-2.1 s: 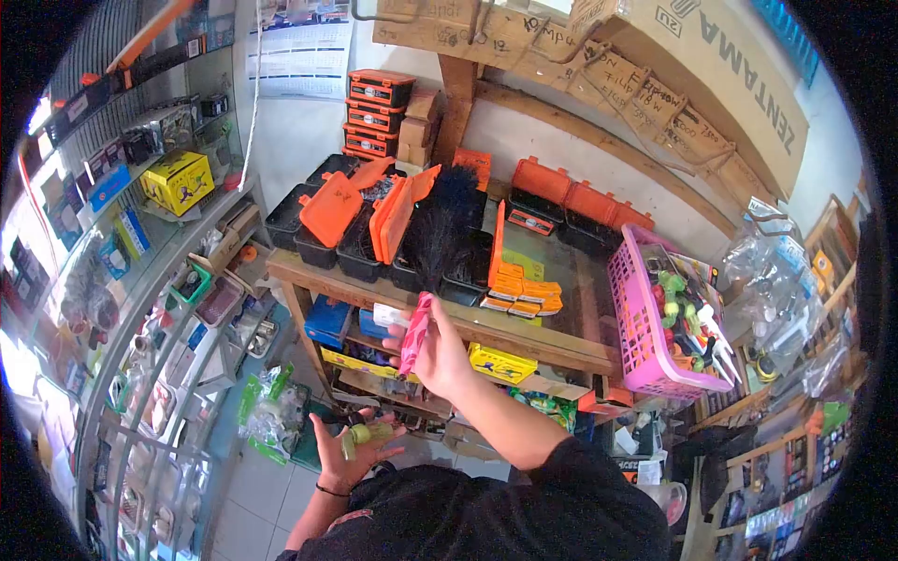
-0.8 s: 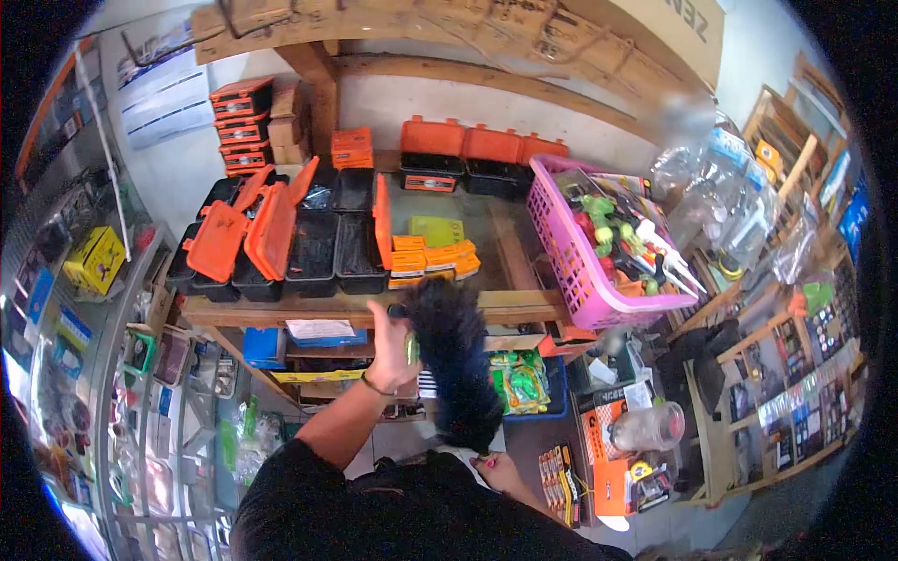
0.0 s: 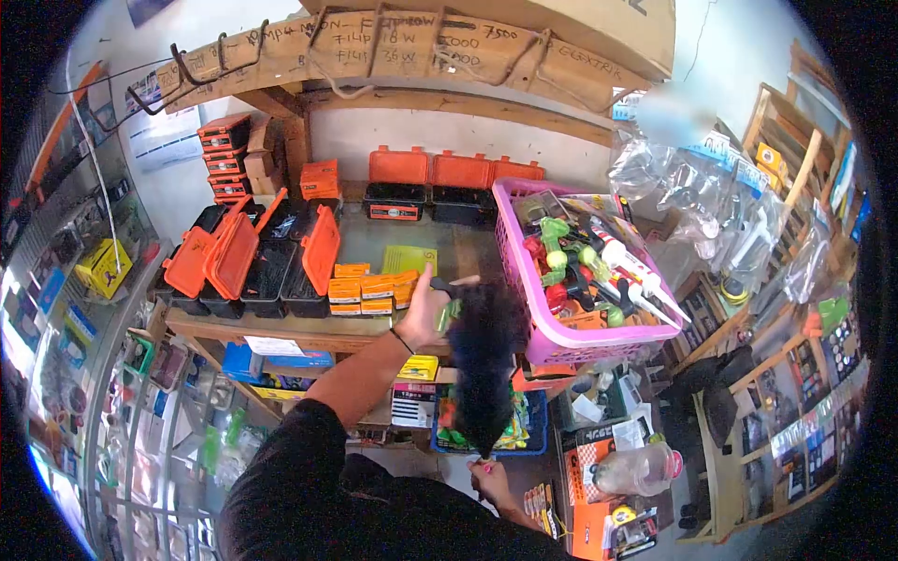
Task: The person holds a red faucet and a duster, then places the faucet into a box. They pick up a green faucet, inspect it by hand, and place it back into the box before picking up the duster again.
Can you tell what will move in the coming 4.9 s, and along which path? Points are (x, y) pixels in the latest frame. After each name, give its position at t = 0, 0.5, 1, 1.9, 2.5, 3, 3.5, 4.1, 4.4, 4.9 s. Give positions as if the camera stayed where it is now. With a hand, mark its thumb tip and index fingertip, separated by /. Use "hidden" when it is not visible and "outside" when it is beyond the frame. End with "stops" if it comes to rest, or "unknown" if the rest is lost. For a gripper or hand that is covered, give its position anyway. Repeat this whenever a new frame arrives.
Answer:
black feather duster with pink handle: (484, 376) (448, 376) (457, 375) (455, 374) (458, 379) (452, 381) (463, 378) (457, 382) (473, 373) (468, 373)
green plastic faucet: (448, 314) (478, 312) (480, 306) (470, 301) (476, 302) (475, 311) (478, 306) (472, 306) (476, 305) (484, 301)
left hand: (431, 263)/(481, 278) (434, 263)/(483, 280) (429, 262)/(477, 282) (411, 262)/(473, 281) (410, 261)/(478, 279) (431, 263)/(484, 291) (438, 271)/(472, 287) (424, 275)/(466, 285) (420, 269)/(466, 283) (425, 267)/(471, 284)

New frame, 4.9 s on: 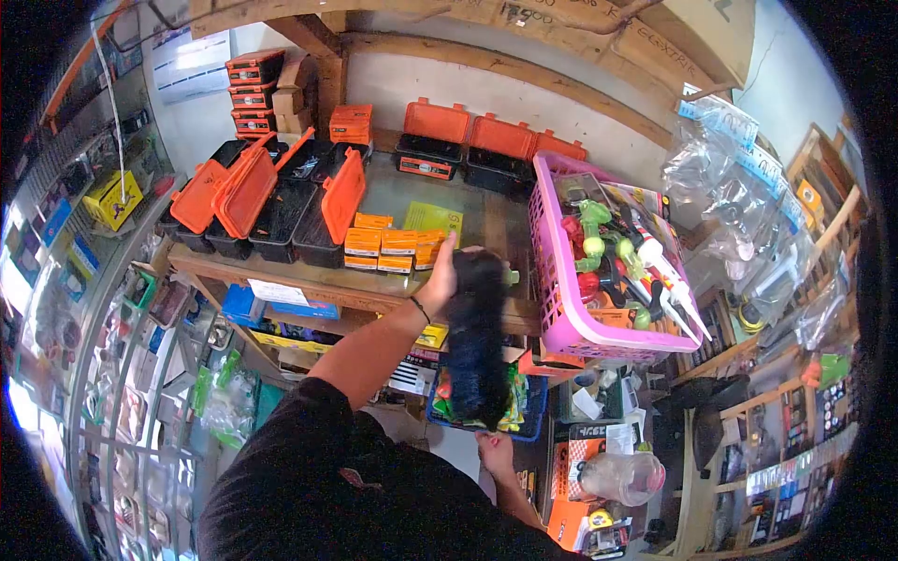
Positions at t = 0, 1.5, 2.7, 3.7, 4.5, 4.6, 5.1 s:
black feather duster with pink handle: (477, 348) (469, 356) (515, 361) (506, 362) (533, 362) (497, 360) (485, 356)
green plastic faucet: (511, 276) (497, 283) (474, 283) hidden (475, 281) (479, 281) (502, 283)
right hand: (477, 434)/(483, 449) (465, 448)/(466, 459) (459, 455)/(456, 465) (483, 455)/(482, 465) (486, 452)/(487, 465) (482, 451)/(484, 465) (469, 445)/(473, 461)

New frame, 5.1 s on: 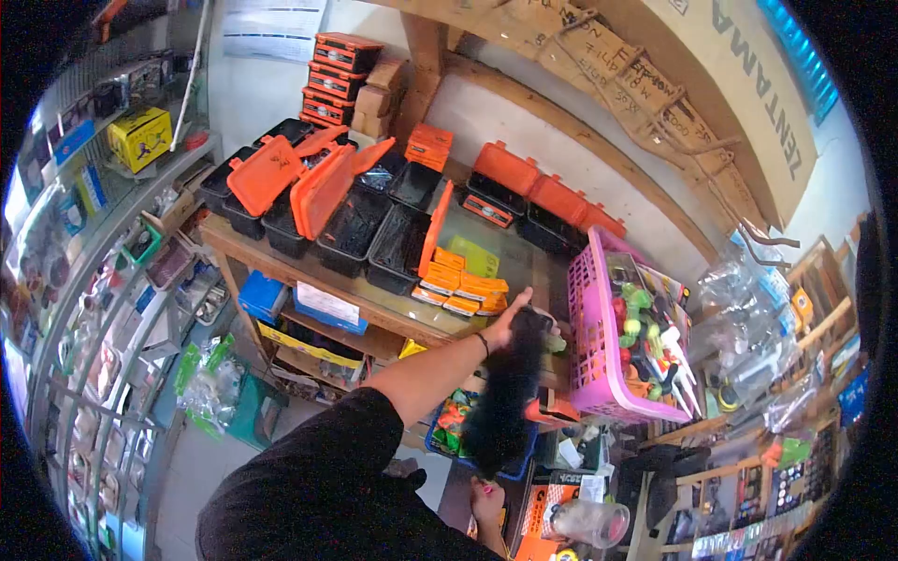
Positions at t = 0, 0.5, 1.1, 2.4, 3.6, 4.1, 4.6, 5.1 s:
black feather duster with pink handle: (507, 400) (510, 395) (526, 396) (541, 395) (511, 400) (501, 395) (496, 389) (502, 379)
green plastic faucet: (553, 342) hidden hidden (532, 336) hidden (552, 341) stops
right hand: (477, 478)/(480, 493) (470, 476)/(473, 486) (474, 479)/(473, 489) (480, 472)/(479, 480) (482, 481)/(480, 494) (480, 478)/(480, 492) (475, 471)/(477, 489) (462, 459)/(463, 467)

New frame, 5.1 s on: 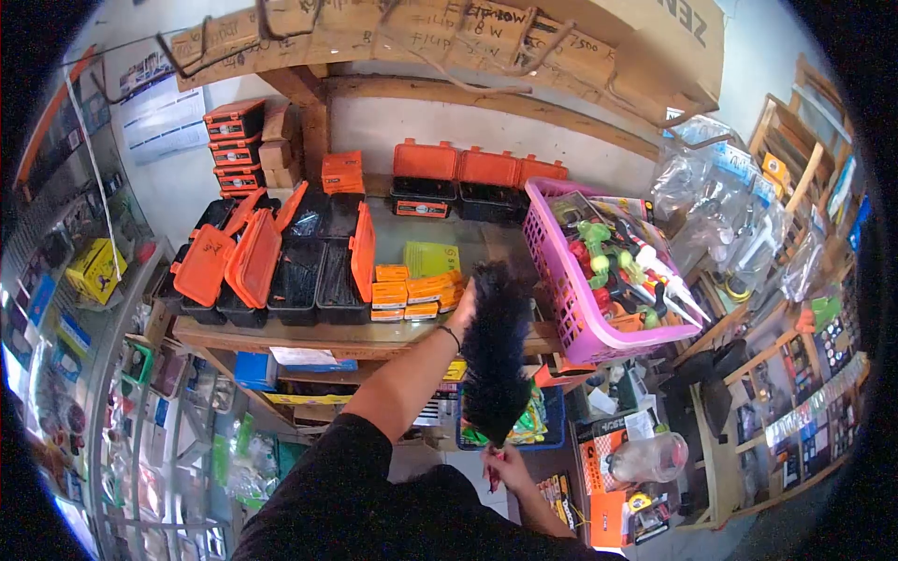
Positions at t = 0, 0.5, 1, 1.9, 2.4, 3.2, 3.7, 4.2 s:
black feather duster with pink handle: (495, 362) (505, 354) (487, 368) (532, 355) (525, 362) (527, 355) (518, 359) (530, 355)
green plastic faucet: (522, 306) (524, 303) (526, 300) (505, 307) (502, 310) hidden hidden (502, 312)
left hand: (476, 268)/(506, 280) (471, 250)/(512, 268) (482, 256)/(518, 275) (472, 262)/(514, 282) (476, 264)/(514, 278) (474, 266)/(515, 283) (469, 264)/(512, 284) (478, 263)/(516, 286)
right hand: (486, 452)/(490, 459) (509, 426)/(509, 444) (516, 427)/(518, 449) (522, 426)/(524, 444) (519, 427)/(522, 449) (525, 429)/(520, 439) (511, 428)/(513, 446) (519, 425)/(519, 443)

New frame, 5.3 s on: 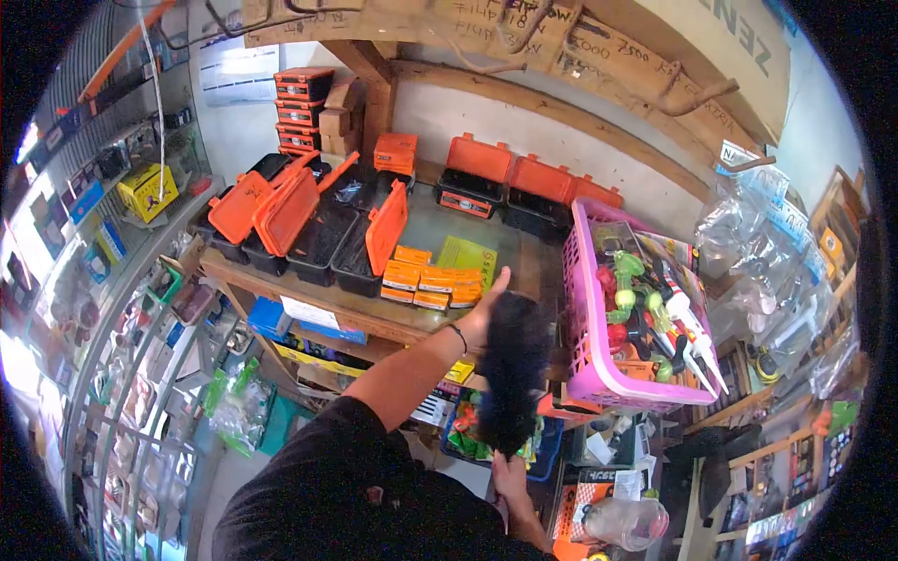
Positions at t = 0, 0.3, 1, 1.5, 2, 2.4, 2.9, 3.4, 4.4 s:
black feather duster with pink handle: (511, 383) (494, 383) (526, 379) (529, 378) (538, 380) (526, 382) (531, 381) (536, 376) (510, 378)
green plastic faucet: (534, 325) (540, 325) (508, 329) (510, 325) (517, 324) (511, 324) (515, 326) (515, 324) hidden

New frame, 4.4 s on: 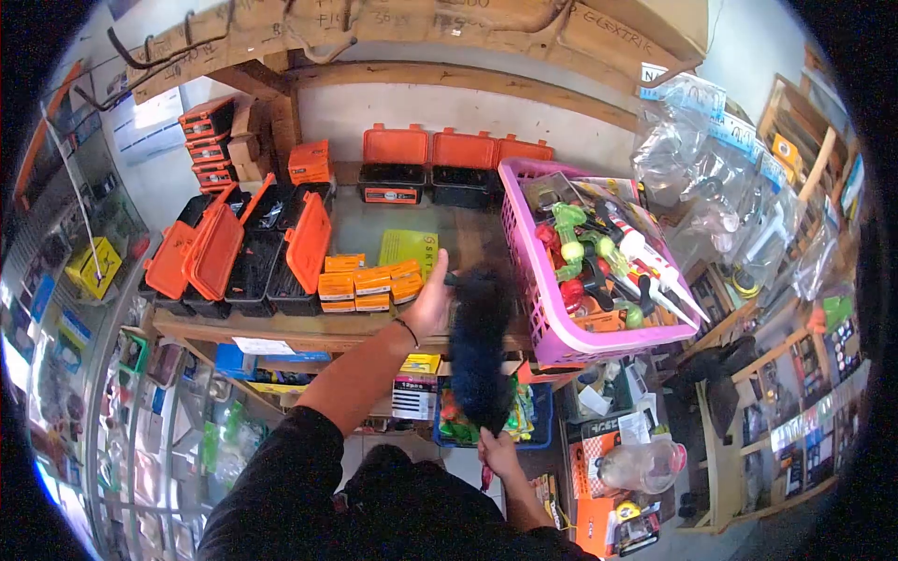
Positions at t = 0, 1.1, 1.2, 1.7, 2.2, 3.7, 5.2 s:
black feather duster with pink handle: (478, 358) (479, 369) (509, 370) (508, 369) (499, 373) (465, 377) (467, 370)
green plastic faucet: hidden hidden (468, 309) (469, 310) (467, 309) (494, 304) (495, 302)
right hand: (480, 429)/(483, 451) (484, 443)/(478, 464) (486, 444)/(481, 464) (484, 446)/(475, 468) (486, 446)/(479, 469) (472, 448)/(467, 469) (472, 435)/(463, 460)

